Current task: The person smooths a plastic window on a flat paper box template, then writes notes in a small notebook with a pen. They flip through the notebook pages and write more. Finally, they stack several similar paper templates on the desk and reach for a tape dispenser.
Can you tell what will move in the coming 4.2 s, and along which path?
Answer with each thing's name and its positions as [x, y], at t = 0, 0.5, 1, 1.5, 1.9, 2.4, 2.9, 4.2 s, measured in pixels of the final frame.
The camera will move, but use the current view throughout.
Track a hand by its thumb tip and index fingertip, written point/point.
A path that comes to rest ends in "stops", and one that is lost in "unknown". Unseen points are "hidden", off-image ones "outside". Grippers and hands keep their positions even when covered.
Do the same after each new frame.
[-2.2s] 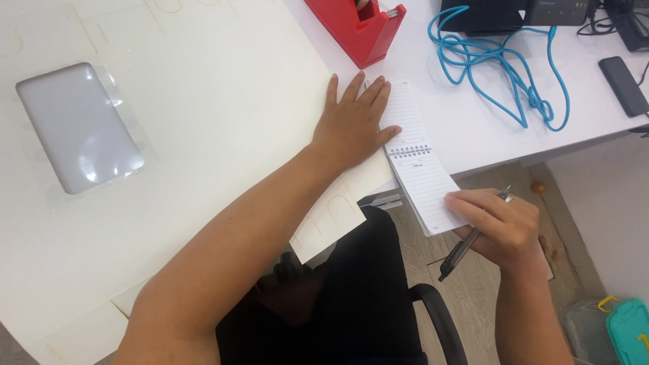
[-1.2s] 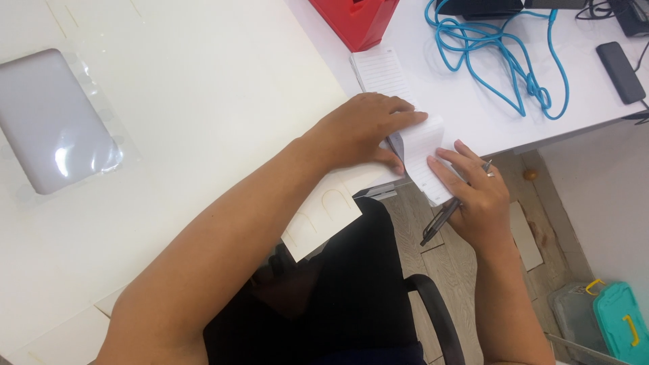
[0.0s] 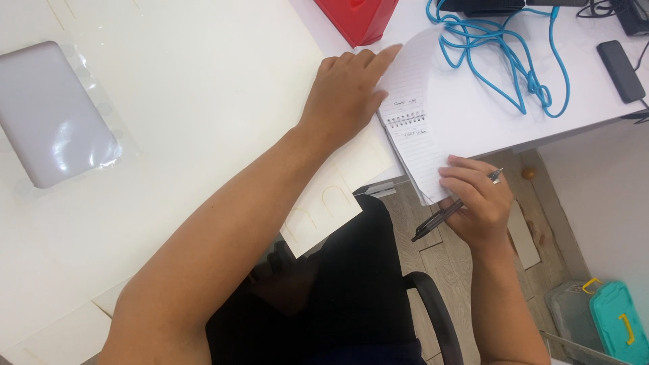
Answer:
small spiral notebook: [408, 122] [407, 124] [408, 123] [407, 121] [443, 140] [451, 81] [428, 76] [423, 87]
black pen: [456, 206] [453, 207] [456, 204] [456, 208] [527, 197] [509, 144] [456, 162] [457, 138]
left hand: [382, 92]/[396, 50] [414, 169]/[421, 126] [405, 143]/[415, 115] [377, 94]/[385, 32] [400, 124]/[421, 75] [430, 146]/[430, 65] [427, 93]/[400, 57] [381, 108]/[390, 87]
right hand: [432, 186]/[440, 181] [428, 183]/[434, 182] [434, 176]/[433, 170] [424, 189]/[441, 180] [516, 157]/[527, 167] [508, 83]/[520, 101] [440, 114]/[469, 85] [432, 110]/[438, 88]

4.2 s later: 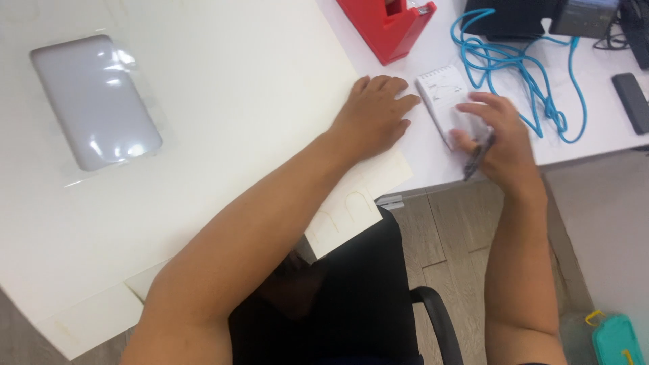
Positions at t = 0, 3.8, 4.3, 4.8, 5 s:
black pen: [480, 155] hidden hidden [442, 95] [445, 92]
left hand: [406, 121]/[416, 102] outside outside outside outside

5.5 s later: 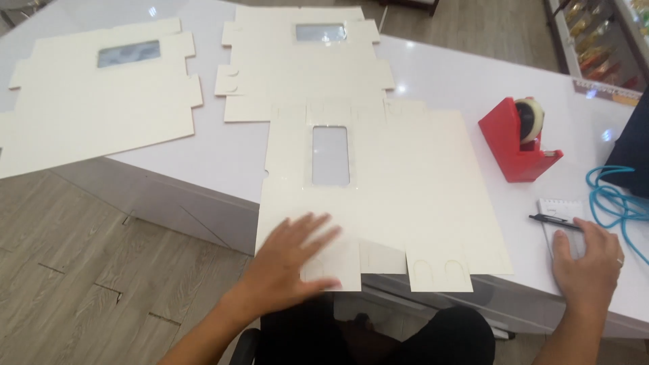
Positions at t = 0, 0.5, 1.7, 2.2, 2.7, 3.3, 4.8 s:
black pen: [563, 223] [564, 222] [576, 225] stops
flat paper box template with plastic window: [377, 185] [381, 186] [89, 119] [93, 114] [124, 108] stops
stack of windowed paper box templates: [304, 63] [304, 63] [304, 63] [312, 71] [347, 151] [360, 191] [363, 199]
left hand: [337, 286]/[340, 230] [282, 256]/[270, 221] [36, 201]/[17, 190] [22, 192]/[3, 196] [149, 173]/[152, 155] [344, 177]/[354, 156] [362, 196]/[368, 184]
right hand: [561, 236]/[575, 221] [564, 231]/[571, 221] [404, 196]/[396, 169] [328, 131]/[330, 114] [378, 258]/[372, 220] [460, 235]/[455, 218] [468, 232]/[461, 223]

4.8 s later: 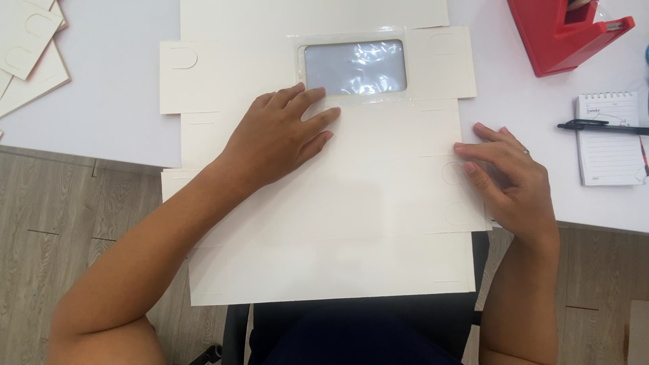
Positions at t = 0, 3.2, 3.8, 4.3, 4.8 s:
flat paper box template with plastic window: [18, 30] hidden [316, 143] [314, 130] [325, 127]
stack of windowed paper box templates: [327, 137] outside stops
right hand: [469, 165]/[461, 153] [543, 142]/[541, 134] [591, 132]/[599, 110] [473, 168]/[469, 156] outside

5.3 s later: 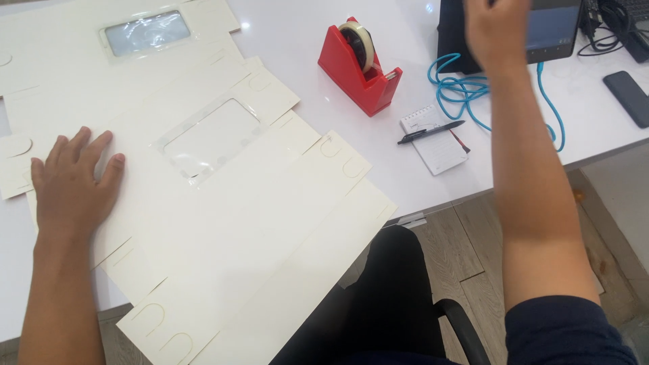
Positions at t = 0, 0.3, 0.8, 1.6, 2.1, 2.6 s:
right hand: outside [364, 79]/[363, 69] [372, 68]/[376, 64] [378, 63]/[382, 61] [412, 72]/[411, 88] [396, 83]/[407, 87]

